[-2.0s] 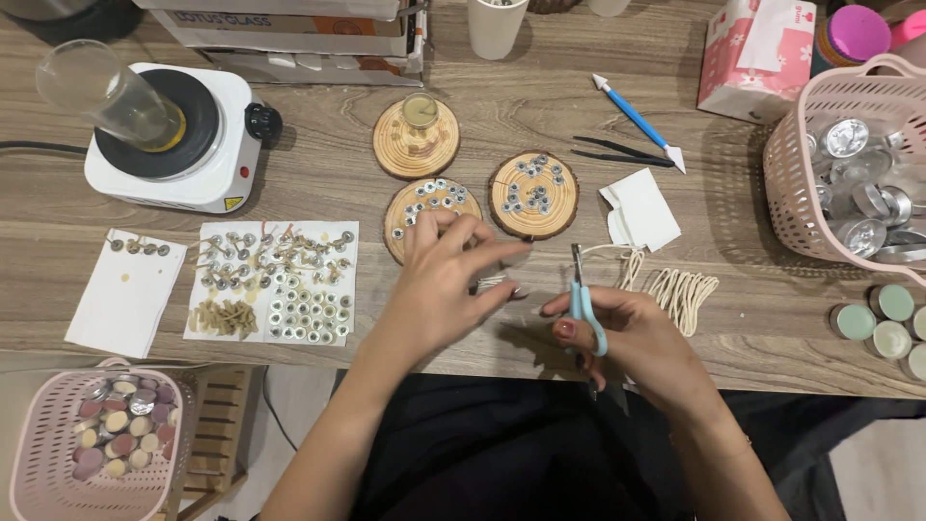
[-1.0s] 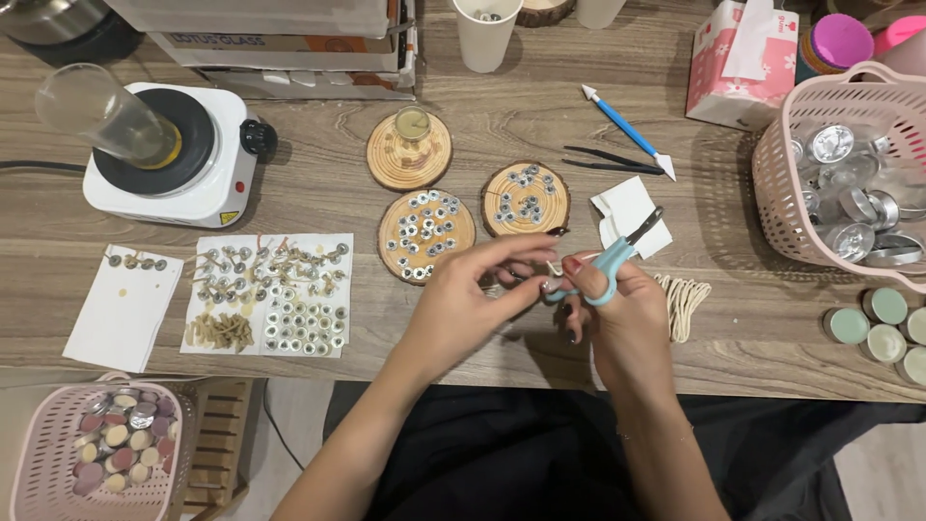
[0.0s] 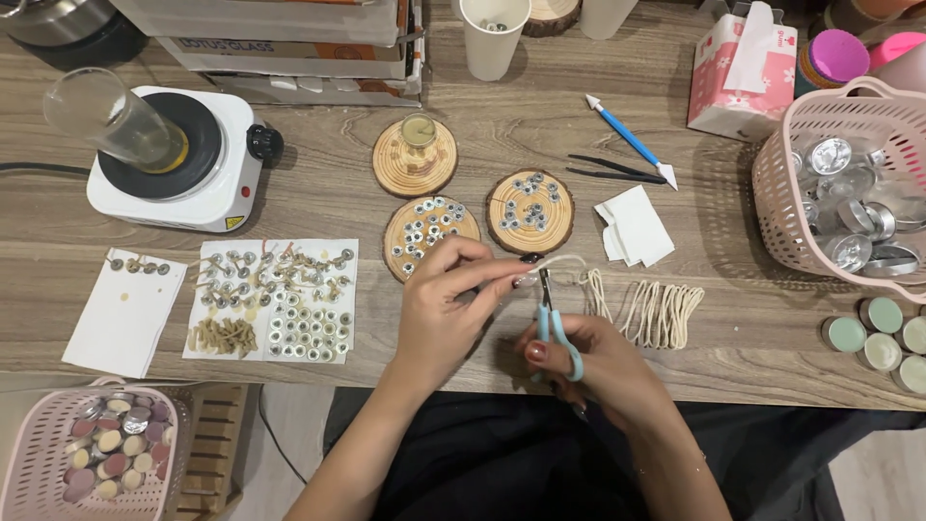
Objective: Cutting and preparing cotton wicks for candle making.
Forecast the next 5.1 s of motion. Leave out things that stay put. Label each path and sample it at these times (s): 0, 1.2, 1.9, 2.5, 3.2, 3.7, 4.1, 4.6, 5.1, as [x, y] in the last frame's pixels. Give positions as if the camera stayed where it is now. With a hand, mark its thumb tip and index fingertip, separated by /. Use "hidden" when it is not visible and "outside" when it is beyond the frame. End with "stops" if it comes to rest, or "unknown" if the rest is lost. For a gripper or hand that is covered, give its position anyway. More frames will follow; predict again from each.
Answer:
light blue scissors: [550, 318] [546, 320] [548, 321] [558, 322] [626, 329] [605, 284] [638, 275] [639, 267] [566, 338]
bundle of cotton wick string: [651, 310] [647, 309] [645, 307] [653, 305] [653, 305] [670, 316] [686, 296] [689, 280] [656, 290]
left hand: [513, 283]/[523, 262] [510, 289]/[523, 273] [512, 294]/[526, 273] [503, 289]/[512, 268] [518, 317]/[513, 285] [550, 320]/[551, 301] [544, 300]/[550, 279] [560, 295]/[564, 276] [535, 287]/[544, 269]
right hand: [529, 347]/[524, 355] [527, 358]/[510, 345] [537, 358]/[512, 350] [539, 354]/[531, 348] [595, 367]/[582, 347] [579, 294]/[566, 294] [603, 277]/[593, 282] [602, 270]/[594, 282] [542, 364]/[539, 371]

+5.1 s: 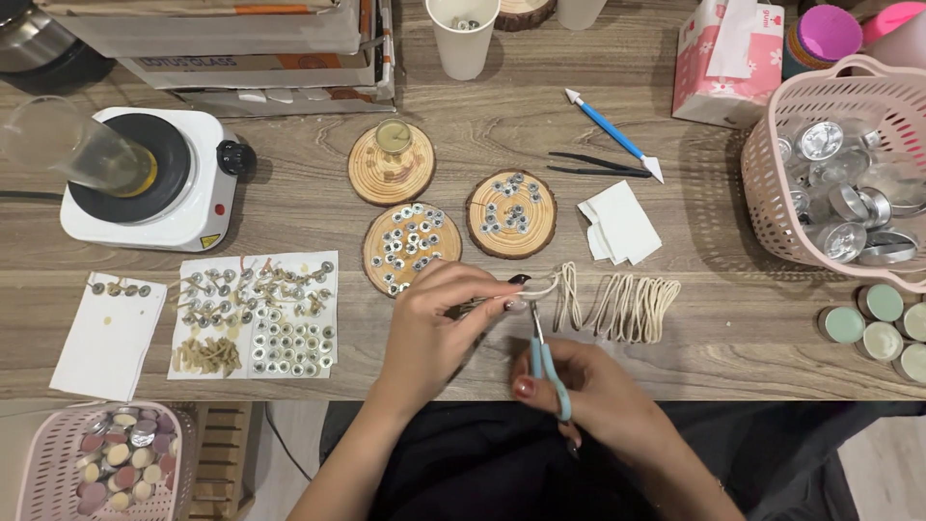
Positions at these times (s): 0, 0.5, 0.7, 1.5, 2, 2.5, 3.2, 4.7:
light blue scissors: [541, 355] [529, 347] [526, 346] [535, 340] [577, 335] [585, 351] [538, 350] [573, 314]
bundle of cotton wick string: [627, 305] [621, 306] [621, 307] [620, 307] [620, 307] [615, 311] [612, 321] [605, 306]
left hand: [505, 306]/[512, 287] [494, 308]/[504, 288] [493, 308]/[505, 287] [491, 308]/[501, 285] [475, 321]/[482, 288] [511, 322]/[516, 297] [501, 324]/[510, 303] [459, 358]/[448, 325]
right hand: [516, 385]/[517, 389] [507, 371]/[510, 386] [502, 368]/[507, 383] [508, 367]/[514, 376] [555, 370]/[549, 364] [562, 383]/[558, 377] [516, 381]/[510, 376] [532, 338]/[549, 314]

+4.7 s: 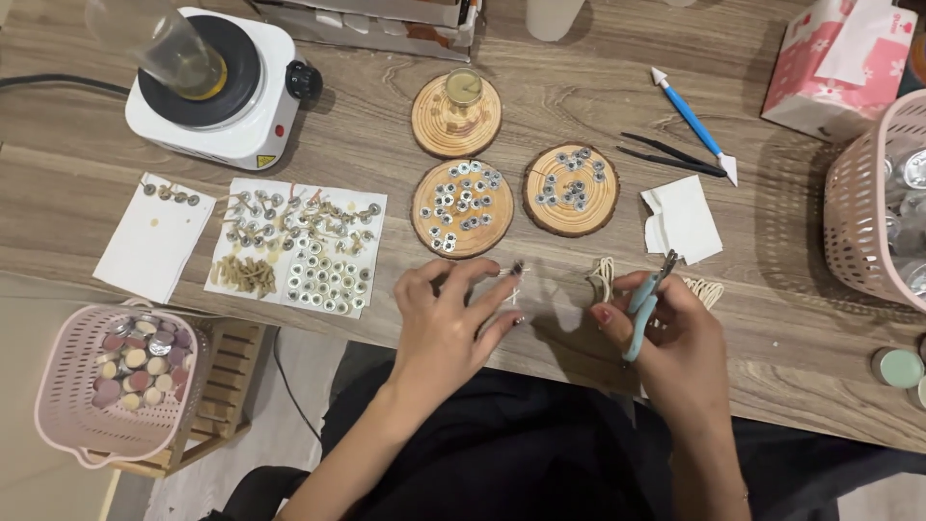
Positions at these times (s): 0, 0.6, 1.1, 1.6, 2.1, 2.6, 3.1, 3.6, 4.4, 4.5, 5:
light blue scissors: [645, 295] [643, 300] [641, 301] [639, 304] [638, 305] [633, 304] [700, 309] [719, 304] [697, 297] [695, 302] [691, 306]
bundle of cotton wick string: [694, 291] [694, 291] [694, 291] [694, 291] [694, 291] [694, 291] [644, 299] [672, 299] [726, 259] stops
left hand: [515, 318]/[512, 283] [501, 307]/[491, 289] [499, 308]/[493, 292] [493, 313]/[491, 279] [495, 309]/[490, 280] [497, 307]/[493, 285] [522, 294]/[521, 262] [638, 296]/[642, 278] [642, 290]/[652, 247] [640, 291]/[650, 255] [620, 299]/[628, 282]
right hand: [596, 312]/[616, 291] [599, 315]/[619, 294] [596, 317]/[615, 298] [597, 318]/[617, 303] [595, 320]/[613, 303] [590, 318]/[610, 302] [651, 321]/[665, 300] [671, 317]/[676, 283] [660, 284]/[673, 276] [658, 290]/[667, 278] [654, 294]/[663, 287]

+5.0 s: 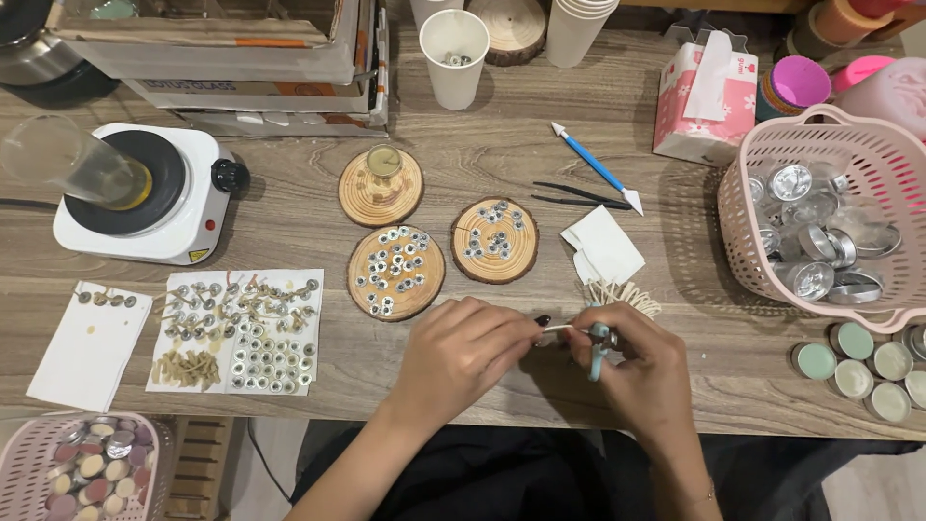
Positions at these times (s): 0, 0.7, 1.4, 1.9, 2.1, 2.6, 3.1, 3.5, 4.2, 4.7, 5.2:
light blue scissors: [599, 343] [567, 388] [558, 377] [566, 375] [587, 367] [573, 401] [565, 375] [570, 370] [601, 367] [632, 353] [629, 363]
left hand: [530, 348]/[532, 332] [540, 346]/[548, 330] [537, 344]/[546, 327] [504, 329]/[510, 314] [481, 338]/[482, 319] [536, 348]/[545, 330] [539, 348]/[548, 328] [543, 344]/[556, 322] [488, 342]/[488, 322] [555, 355]/[551, 345] [532, 361]/[535, 347]
right hand: [566, 336]/[574, 328] [540, 429]/[540, 410] [535, 412]/[532, 392] [540, 400]/[537, 399] [559, 395]/[555, 388] [548, 430]/[545, 424] [559, 396]/[529, 394] [551, 398]/[535, 397] [573, 393]/[568, 388] [596, 365]/[602, 346] [595, 353]/[603, 342]

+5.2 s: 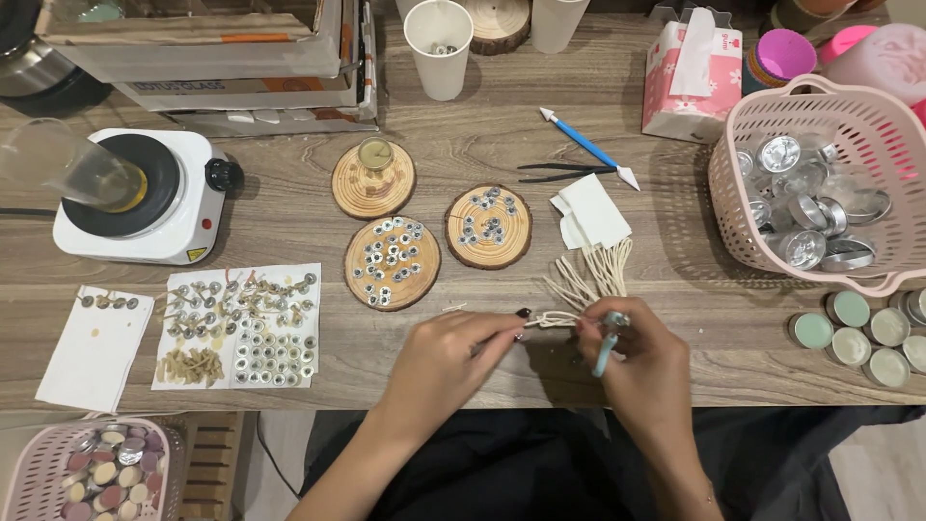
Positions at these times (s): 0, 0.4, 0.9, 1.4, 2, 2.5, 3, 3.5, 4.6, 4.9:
light blue scissors: [611, 336] [628, 331] [559, 359] [554, 354] [551, 352] [552, 353] [561, 343] [614, 337] [636, 345] [687, 331]
bundle of cotton wick string: [593, 278] [591, 275] [594, 275] [587, 274] [586, 274] [586, 275] [580, 282] [580, 282] [583, 306] [589, 303]
left hand: [515, 338]/[517, 324] [520, 316]/[522, 302] [528, 323]/[535, 306] [525, 325]/[532, 302] [519, 321]/[535, 300] [519, 320]/[535, 300] [466, 308]/[473, 288] [448, 323]/[444, 283] [530, 361]/[534, 343] [560, 364]/[559, 352]
right hand: [578, 328]/[586, 317] [589, 327]/[610, 299] [533, 386]/[528, 379] [530, 386]/[531, 382] [526, 383]/[524, 382] [529, 383]/[528, 382] [534, 367]/[537, 368] [575, 357]/[583, 340] [606, 347]/[618, 324] [641, 330]/[649, 329]

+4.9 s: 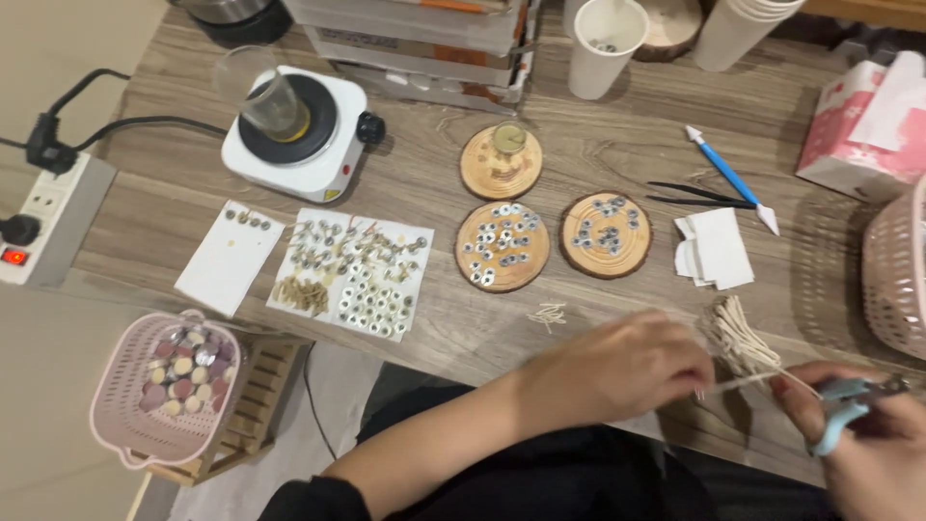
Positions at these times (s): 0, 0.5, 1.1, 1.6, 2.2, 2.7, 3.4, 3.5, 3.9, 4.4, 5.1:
light blue scissors: [845, 401] [907, 405] [863, 377] [854, 400] [638, 383] [645, 376] [653, 372] [652, 372] [652, 370] [676, 367] [714, 393]
bundle of cotton wick string: [739, 340] [783, 354] [765, 337] [739, 341] [737, 332] [738, 337] [728, 338] [727, 338] [731, 338] [717, 333] [717, 333]
left hand: [703, 395]/[702, 382] [746, 392]/[758, 369] [709, 341]/[703, 328] [679, 327]/[677, 317] [635, 340]/[636, 329] [624, 333]/[634, 314] [625, 336]/[645, 314] [624, 337]/[641, 316] [627, 336]/[646, 314] [569, 325]/[578, 303] [616, 353]/[609, 337]
right hand: [783, 384]/[791, 385] [825, 392]/[836, 383] [786, 363]/[799, 352] [733, 399]/[820, 344] [638, 410]/[592, 388] [624, 412]/[598, 373] [630, 411]/[603, 374] [633, 410]/[602, 374] [631, 403]/[607, 377] [652, 390]/[632, 371] [682, 415]/[670, 385]

